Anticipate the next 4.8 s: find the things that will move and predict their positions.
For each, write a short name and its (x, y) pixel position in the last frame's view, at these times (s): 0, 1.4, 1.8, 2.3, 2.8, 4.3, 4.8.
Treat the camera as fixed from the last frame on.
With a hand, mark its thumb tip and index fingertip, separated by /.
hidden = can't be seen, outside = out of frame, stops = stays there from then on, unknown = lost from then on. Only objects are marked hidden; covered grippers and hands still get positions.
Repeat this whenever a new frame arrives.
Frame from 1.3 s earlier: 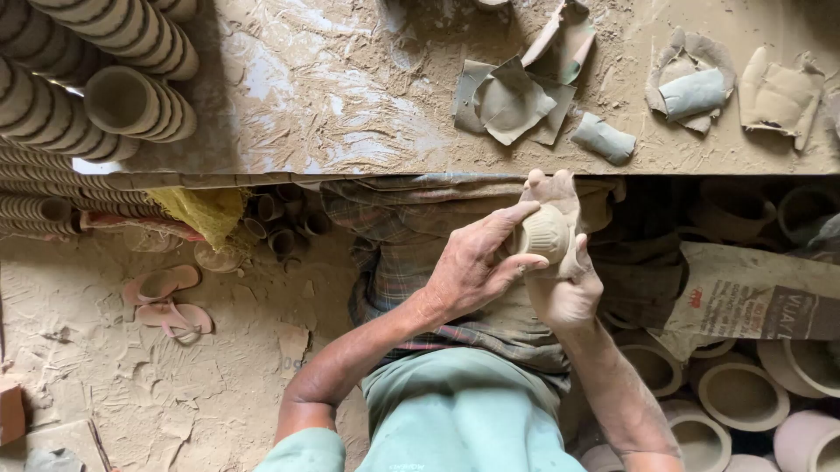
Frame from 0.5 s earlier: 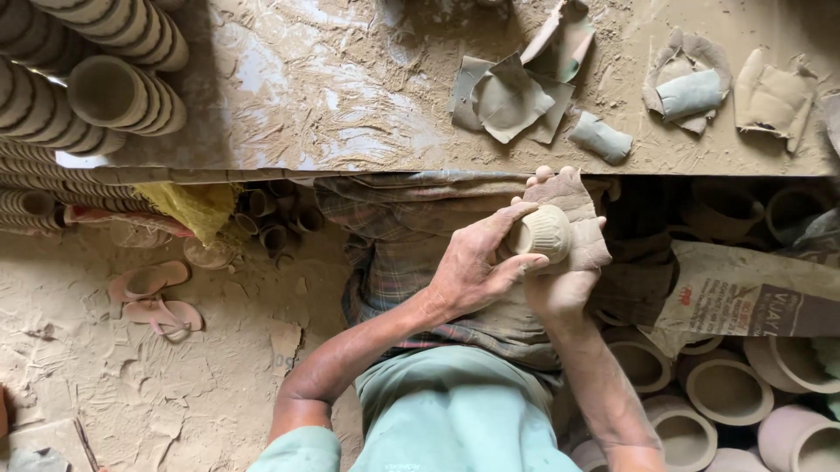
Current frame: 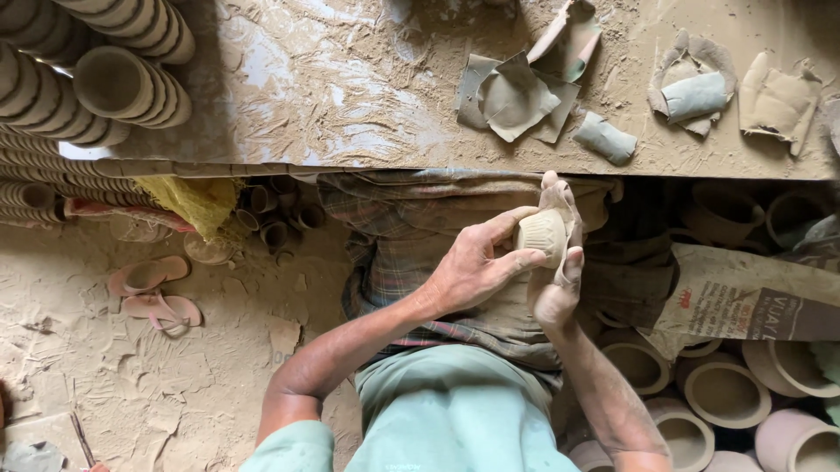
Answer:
small ribbed clay cup: (541, 237) (554, 230) (555, 233) (554, 227) (549, 216) (585, 214) (586, 225)
dusty brown sandpaper sheet: (566, 223) (568, 249) (574, 249) (574, 237) (571, 196) (615, 185) (624, 212)
left hand: (540, 259)/(537, 210) (548, 250)/(554, 213) (547, 254)/(551, 208) (551, 248)/(549, 202) (547, 245)/(544, 197) (549, 234)/(592, 200) (580, 253)/(583, 192)
right hand: (580, 253)/(567, 189) (567, 259)/(582, 188) (578, 265)/(577, 211) (600, 235)/(579, 194) (579, 235)/(563, 177) (634, 213)/(603, 166) (620, 262)/(606, 190)

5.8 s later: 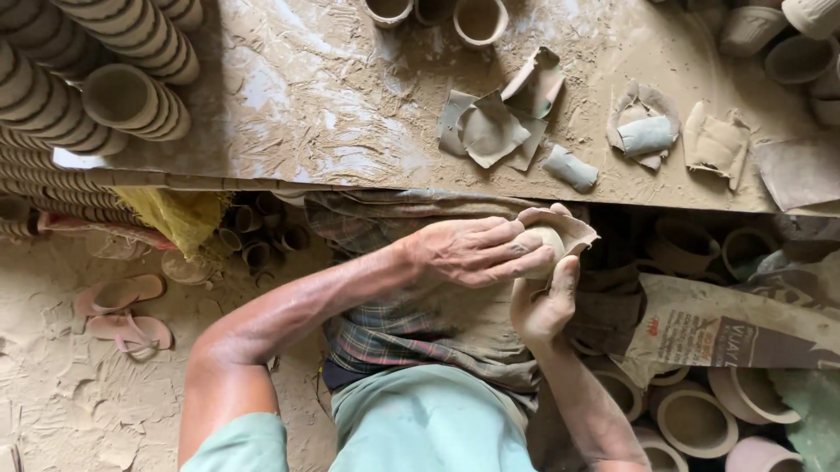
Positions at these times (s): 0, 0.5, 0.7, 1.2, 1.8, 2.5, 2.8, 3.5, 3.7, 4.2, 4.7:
small ribbed clay cup: (542, 249) (546, 254) (546, 245) (549, 254) (551, 257) (552, 255) (539, 241) (477, 225) (479, 242) (485, 262) (475, 272)
dusty brown sandpaper sheet: (568, 232) (576, 242) (575, 228) (576, 238) (582, 245) (578, 239) (560, 217) (526, 267) (525, 274) (518, 303) (503, 319)
left hand: (505, 265)/(547, 249) (534, 285)/(535, 224) (510, 265)/(551, 241) (527, 288)/(543, 234) (541, 283)/(539, 234) (529, 287)/(547, 241) (504, 267)/(537, 259) (447, 207)/(482, 217) (476, 236)/(477, 218) (484, 272)/(479, 234) (470, 270)/(472, 252)
right hand: (578, 262)/(559, 213) (576, 280)/(557, 223) (582, 260)/(568, 209) (582, 276)/(566, 224) (581, 282)/(568, 224) (582, 275)/(562, 228) (581, 227)/(536, 198) (537, 285)/(527, 256) (539, 301)/(525, 273) (495, 352)/(485, 321) (628, 167)/(677, 145)

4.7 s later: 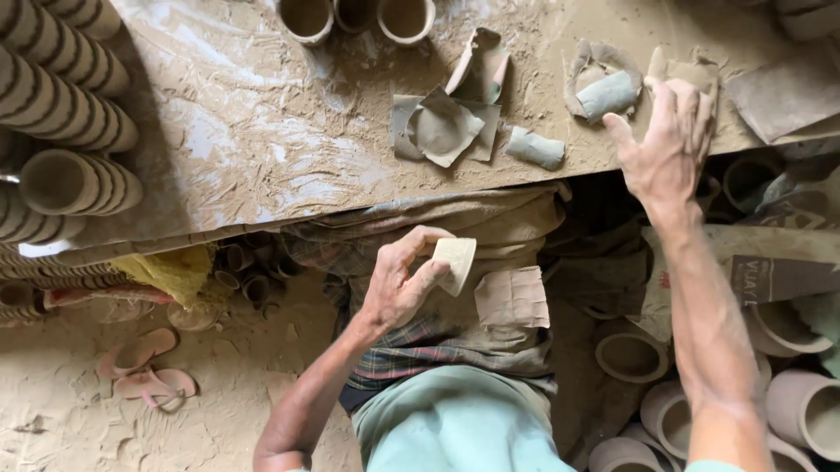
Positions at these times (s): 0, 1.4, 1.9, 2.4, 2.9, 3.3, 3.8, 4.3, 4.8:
small ribbed clay cup: (454, 264) (444, 256) (444, 256) (453, 248) (453, 228) (457, 234) (475, 218) (472, 207) (463, 211)
curled blue-grey sandpaper piece: (605, 94) (461, 273) hidden hidden hidden (470, 251) (502, 232) (480, 232) (475, 225)
left hand: (447, 263)/(450, 243) (421, 226)/(458, 237) (435, 228)/(461, 234) (447, 216)/(471, 228) (439, 196)/(466, 208) (450, 232)/(464, 208) (474, 210)/(481, 197) (463, 192)/(474, 183) (457, 193)/(468, 178)
right hand: (606, 122)/(655, 89) (474, 279)/(488, 276) (469, 274)/(454, 253) (470, 265)/(455, 251) (466, 269)/(459, 265) (492, 247)/(478, 267) (502, 229)/(493, 236) (495, 221)/(472, 219) (490, 221)/(465, 237)

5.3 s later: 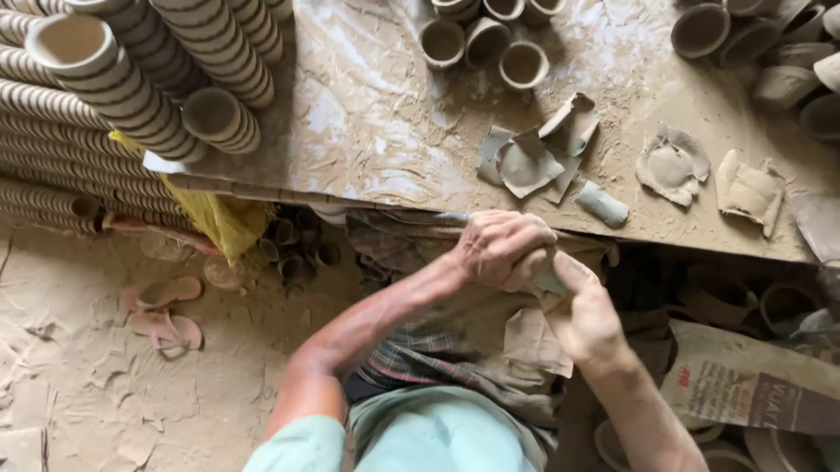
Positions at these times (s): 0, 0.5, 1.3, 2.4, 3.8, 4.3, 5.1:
small ribbed clay cup: (533, 257) (526, 257) (533, 244) (547, 259) (556, 247) (561, 253) (535, 254)
left hand: (537, 233)/(539, 228) (525, 236)/(535, 232) (534, 234)/(545, 232) (549, 249)/(562, 243) (547, 213)/(563, 227) (563, 223)/(570, 240) (534, 216)/(553, 242)
right hand: (556, 256)/(534, 255) (538, 268)/(517, 262) (543, 285)/(528, 272) (562, 284)/(535, 270) (558, 288)/(544, 275) (556, 293)/(546, 284) (556, 278)/(547, 265)

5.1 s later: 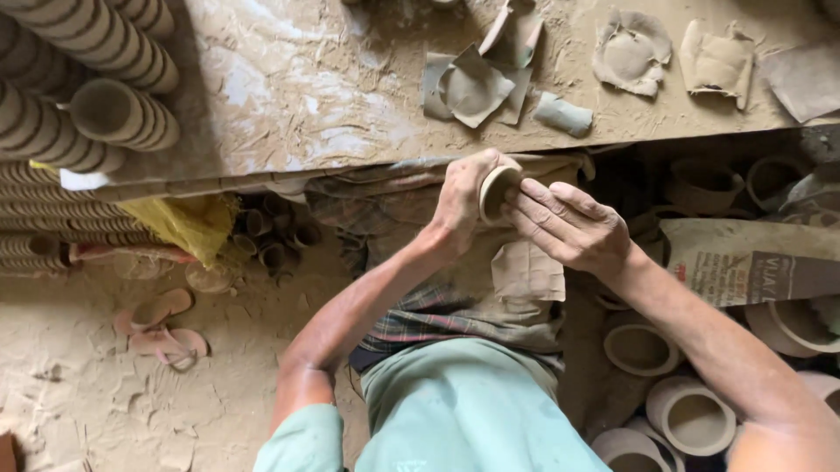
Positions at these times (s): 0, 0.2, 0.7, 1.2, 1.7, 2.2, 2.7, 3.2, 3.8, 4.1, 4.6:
small ribbed clay cup: (499, 194) (517, 193) (521, 193) (520, 186) (516, 194) (456, 166) (453, 208) (477, 208) (451, 196) (476, 213) (491, 204)
curled blue-grey sandpaper piece: hidden hidden hidden hidden hidden (520, 220) (508, 224) (494, 228) (493, 205) (489, 229) hidden
left hand: (489, 154)/(516, 177) (504, 159)/(525, 183) (514, 171)/(528, 177) (516, 157)/(531, 168) (513, 167)/(527, 176) (480, 156)/(468, 141) (438, 174)/(468, 190) (472, 205)/(484, 185) (430, 166)/(462, 170) (471, 179)/(471, 175) (482, 171)/(499, 186)
right hand: (523, 214)/(511, 203) (507, 235)/(498, 223) (510, 234)/(506, 224) (521, 217)/(514, 208) (503, 231)/(501, 220) (535, 205)/(509, 195) (496, 224)/(481, 219) (468, 242)/(466, 233) (505, 209)/(479, 192) (484, 222)/(480, 205) (485, 226)/(477, 217)

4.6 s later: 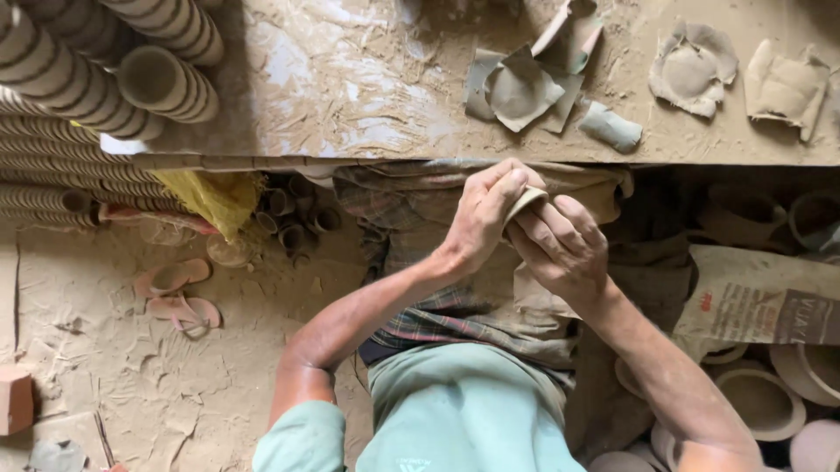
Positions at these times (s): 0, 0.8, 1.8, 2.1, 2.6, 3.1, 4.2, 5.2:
small ribbed clay cup: (524, 205) (508, 198) (474, 178) (476, 178) (486, 196) (491, 200) (490, 193) (501, 193)
curled blue-grey sandpaper piece: hidden hidden (541, 214) (526, 211) hidden hidden hidden (504, 222)
left hand: (520, 169)/(534, 187) (497, 156)/(524, 178) (474, 163)/(489, 154) (451, 143)/(494, 153) (475, 156)/(503, 177) (483, 170)/(500, 167) (472, 151)/(504, 174) (497, 174)/(508, 166)
right hand: (514, 227)/(508, 217) (525, 221)/(516, 208) (561, 211)/(528, 196) (533, 220)/(529, 198) (481, 228)/(481, 197) (476, 232)/(470, 215) (484, 221)/(477, 201) (500, 222)/(488, 181)

